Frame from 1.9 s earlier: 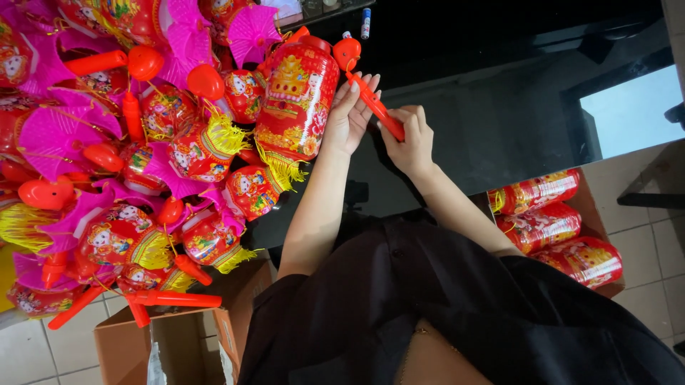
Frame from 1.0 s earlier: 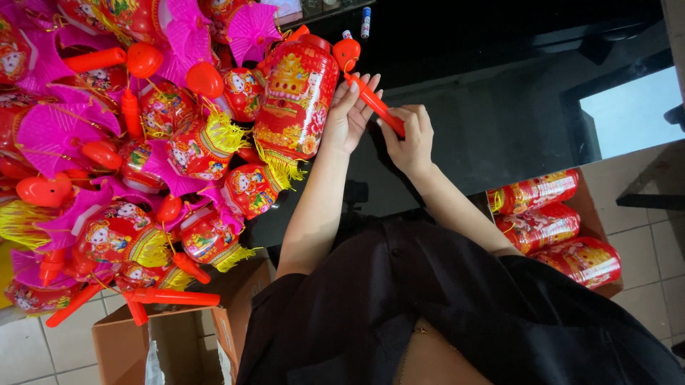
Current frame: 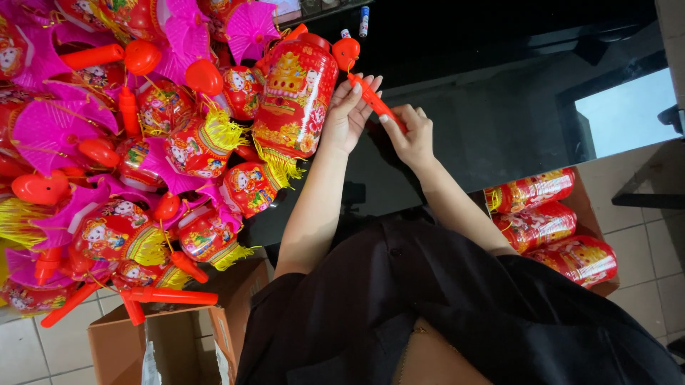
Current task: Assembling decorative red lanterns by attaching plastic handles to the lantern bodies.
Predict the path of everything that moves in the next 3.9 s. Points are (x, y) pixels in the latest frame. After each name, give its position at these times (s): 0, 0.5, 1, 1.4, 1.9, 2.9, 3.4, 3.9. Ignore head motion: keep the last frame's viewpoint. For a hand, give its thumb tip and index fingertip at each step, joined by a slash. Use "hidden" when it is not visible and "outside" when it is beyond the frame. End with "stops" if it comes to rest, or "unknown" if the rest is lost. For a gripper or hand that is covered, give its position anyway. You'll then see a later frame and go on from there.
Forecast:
large red cylindrical lantern: (293, 97) (293, 97) (308, 86) (318, 92) (547, 181) (567, 231) (548, 215) (548, 215)
red plastic handle of the cylindrical lantern: (376, 103) (378, 101) (395, 83) (410, 114) (603, 193) hidden hidden hidden
left hand: (359, 85)/(361, 75) (364, 89)/(367, 75) (351, 112)/(334, 84) (343, 133)/(301, 85) (557, 209)/(535, 151) (571, 229)/(561, 212) unknown
right hand: (381, 118)/(389, 113) (387, 117)/(388, 116) (407, 103)/(402, 92) (422, 134)/(420, 113) (583, 212)/(609, 199) (563, 239)/(591, 243) (505, 150)/(537, 142) (271, 209)/(262, 164)

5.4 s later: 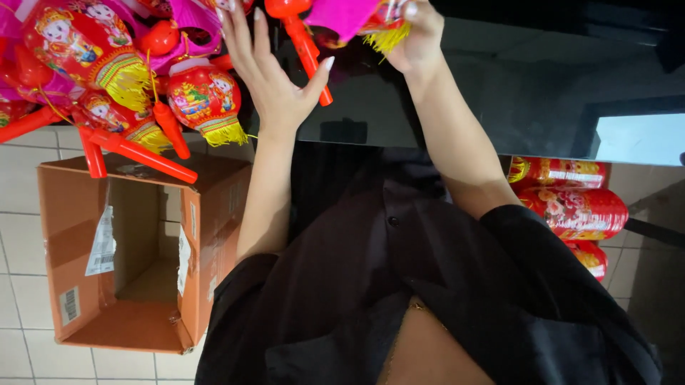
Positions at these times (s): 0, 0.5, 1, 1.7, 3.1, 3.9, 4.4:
small round red lantern with pink roof: (369, 13) (414, 5) outside outside outside outside outside
red plastic handle of the small round lantern: (308, 59) (324, 25) outside (341, 6) outside (348, 3) (358, 9)
left hand: (328, 57)/(258, 15) (378, 33)/outside outside outside outside outside outside
right hand: (406, 7)/outside outside outside (390, 6)/outside (385, 13)/(407, 12) (441, 6)/outside (424, 7)/outside

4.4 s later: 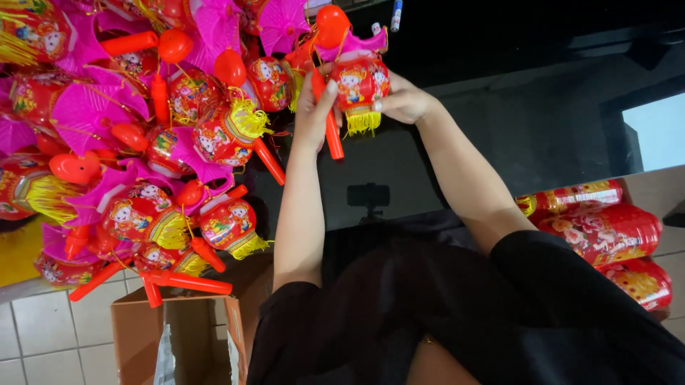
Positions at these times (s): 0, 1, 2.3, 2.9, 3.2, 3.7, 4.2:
small round red lantern with pink roof: (359, 80) (354, 71) (346, 76) (360, 81) (360, 76) (352, 78) (347, 99)
red plastic handle of the small round lantern: (327, 118) (322, 111) (324, 118) (324, 115) (311, 109) (324, 138) (374, 158)
left hand: (333, 85)/(335, 72) (340, 92)/(315, 54) (339, 96)/(319, 62) (350, 102)/(324, 72) (312, 83)/(297, 54) (310, 109)/(328, 85) (408, 137)/(420, 109)
right hand: (372, 107)/(344, 82) (363, 102)/(359, 46) (345, 116)/(353, 112) (370, 99)/(354, 64) (362, 97)/(365, 51) (358, 95)/(358, 52) (355, 111)/(354, 82)

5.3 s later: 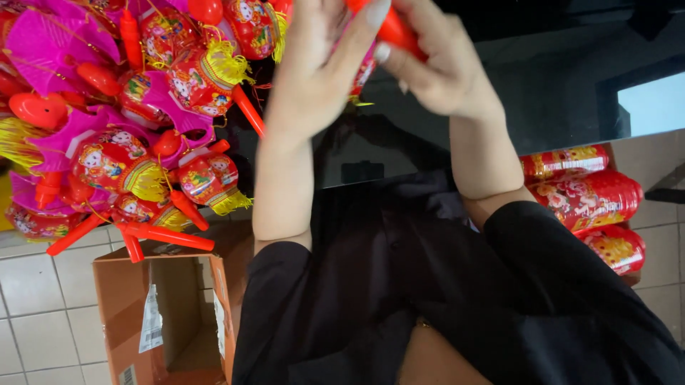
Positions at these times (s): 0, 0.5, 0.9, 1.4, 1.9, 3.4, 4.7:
small round red lantern with pink roof: (359, 64) (372, 102) (340, 72) (323, 52) (328, 65) (313, 63) (281, 64)
red plastic handle of the small round lantern: (387, 24) (425, 2) (391, 20) (367, 31) (380, 24) (387, 14) (374, 30)
left hand: (378, 15)/outside (265, 81)/outside (322, 81)/(326, 42) (308, 49)/(302, 11) (319, 72)/(315, 25) (308, 49)/(293, 21) (363, 9)/outside
right hand: (377, 48)/(383, 20) (414, 5)/outside unknown

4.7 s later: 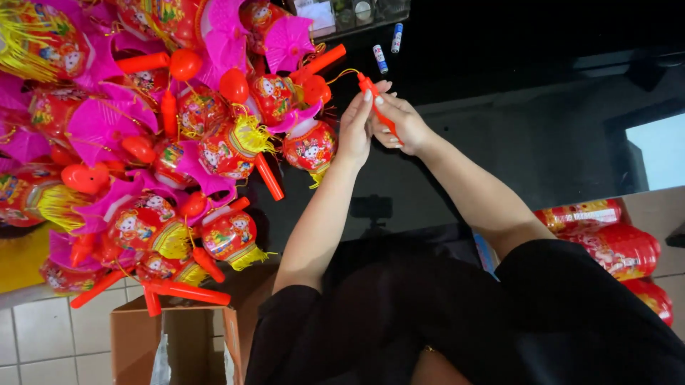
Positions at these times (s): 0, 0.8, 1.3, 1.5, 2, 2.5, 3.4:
red plastic handle of the small round lantern: (381, 108) (382, 106) (381, 98) (382, 98) (383, 104) (383, 106) (367, 109)
left hand: (371, 95)/(383, 82) (364, 98)/(363, 89) (357, 98)/(358, 86) (355, 97)/(358, 87) (353, 102)/(359, 88) (352, 97)/(360, 94) (337, 96)/(347, 89)
right hand: (378, 100)/(367, 110) (390, 101)/(377, 118) (400, 84)/(409, 117) (400, 86)/(421, 114) (393, 108)/(408, 127) (390, 99)/(402, 125) (373, 116)/(391, 123)

